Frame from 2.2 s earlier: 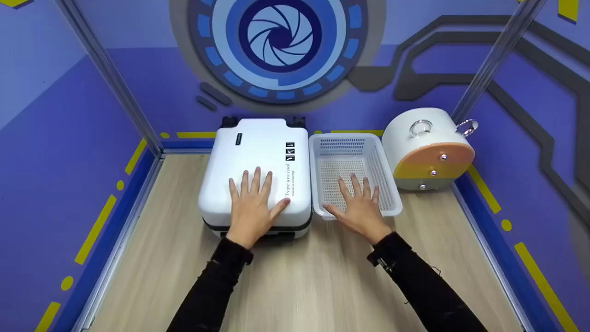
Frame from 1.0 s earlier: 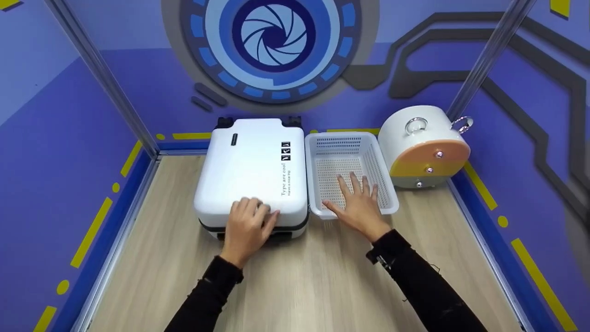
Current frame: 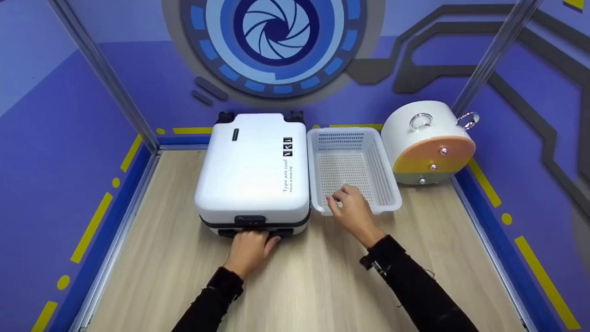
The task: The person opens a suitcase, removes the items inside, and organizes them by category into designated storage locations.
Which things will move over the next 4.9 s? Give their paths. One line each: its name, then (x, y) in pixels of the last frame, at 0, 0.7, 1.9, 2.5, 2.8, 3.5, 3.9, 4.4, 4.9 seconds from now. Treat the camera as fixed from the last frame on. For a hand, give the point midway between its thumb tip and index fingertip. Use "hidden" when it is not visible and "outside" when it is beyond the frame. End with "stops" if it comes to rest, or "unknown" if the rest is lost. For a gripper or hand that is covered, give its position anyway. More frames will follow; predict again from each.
white hard-shell wheeled suitcase: (254, 171) (255, 175) (253, 190) stops
left hand: (274, 244) (277, 251) (283, 267) stops
right hand: (332, 203) (321, 226) (324, 229) (328, 242) (327, 251) (302, 263) (297, 261) (307, 223) (284, 217)

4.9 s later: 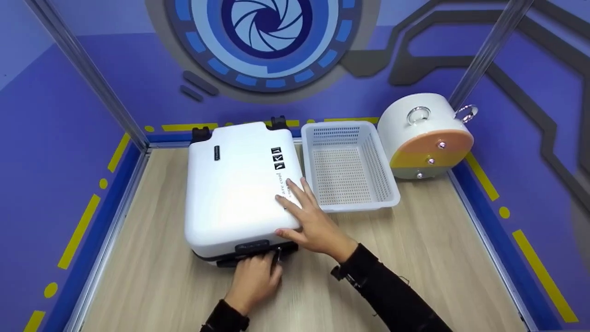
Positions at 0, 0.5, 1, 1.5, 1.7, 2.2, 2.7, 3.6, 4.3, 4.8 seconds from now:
white hard-shell wheeled suitcase: (243, 188) (244, 188) (244, 188) (245, 189) (244, 188) (243, 190) (243, 189) (236, 187) (227, 187) (225, 184)
left hand: (280, 264) (279, 260) (262, 264) (217, 274) (202, 275) (190, 249) (192, 248) (214, 232) (190, 202) (189, 191)
right hand: (279, 217) (279, 218) (280, 218) (280, 218) (280, 218) (280, 218) (285, 213) (294, 189) (270, 200) (272, 191)

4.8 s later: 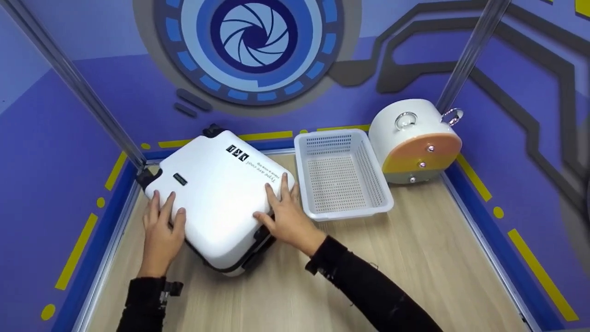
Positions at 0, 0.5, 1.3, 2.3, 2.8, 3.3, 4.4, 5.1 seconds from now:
left hand: (184, 205) (180, 202) (171, 196) (257, 248) (265, 242) (254, 245) (163, 253) (154, 245)
right hand: (265, 201) (248, 216) (255, 212) (264, 199) stops

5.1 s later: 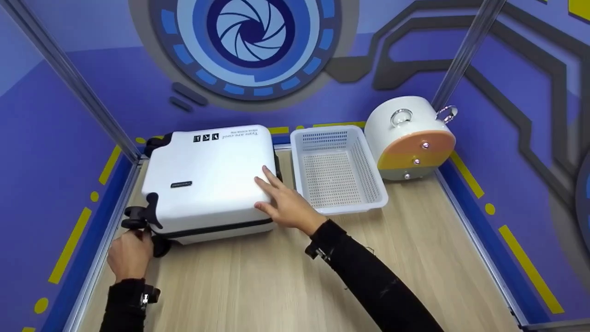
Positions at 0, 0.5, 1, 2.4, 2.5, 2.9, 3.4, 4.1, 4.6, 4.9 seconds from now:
white hard-shell wheeled suitcase: (210, 182) (210, 182) (211, 180) (214, 180) (213, 180) (214, 179) (217, 177) (216, 172) stops
left hand: (149, 239) (134, 210) (176, 206) (181, 191) (185, 193) (193, 200) (158, 179) (175, 194) (179, 196) (180, 198)
right hand: (259, 194) (259, 193) (260, 191) (237, 186) (241, 182) (248, 172) (214, 212) (247, 191) (253, 188) (258, 189)

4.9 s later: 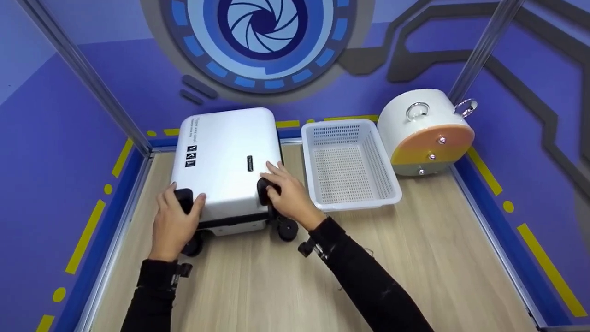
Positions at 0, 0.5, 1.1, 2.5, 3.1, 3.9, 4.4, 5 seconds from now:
left hand: (192, 193) (192, 193) (192, 192) (192, 193) (192, 194) (218, 215) (235, 235) (209, 238)
right hand: (270, 185) (291, 221) (281, 231) (238, 241) (249, 192) (257, 187) (256, 188) unknown

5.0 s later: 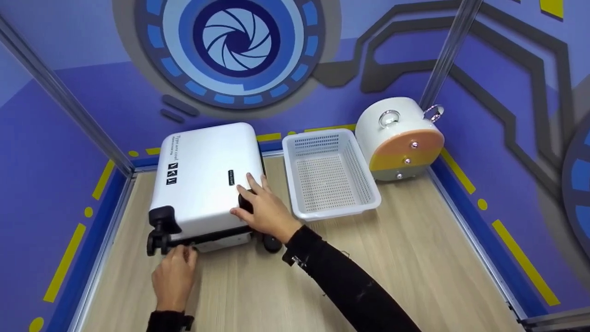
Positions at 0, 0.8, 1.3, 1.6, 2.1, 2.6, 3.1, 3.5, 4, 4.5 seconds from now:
white hard-shell wheeled suitcase: (206, 183) (207, 183) (208, 182) (207, 182) (207, 181) (208, 180) (207, 179) (202, 177) (201, 177) (197, 173)
left hand: (193, 255) (156, 257) (158, 244) (141, 231) (209, 226) (221, 226) (224, 222) (221, 220) (217, 217) (207, 213)

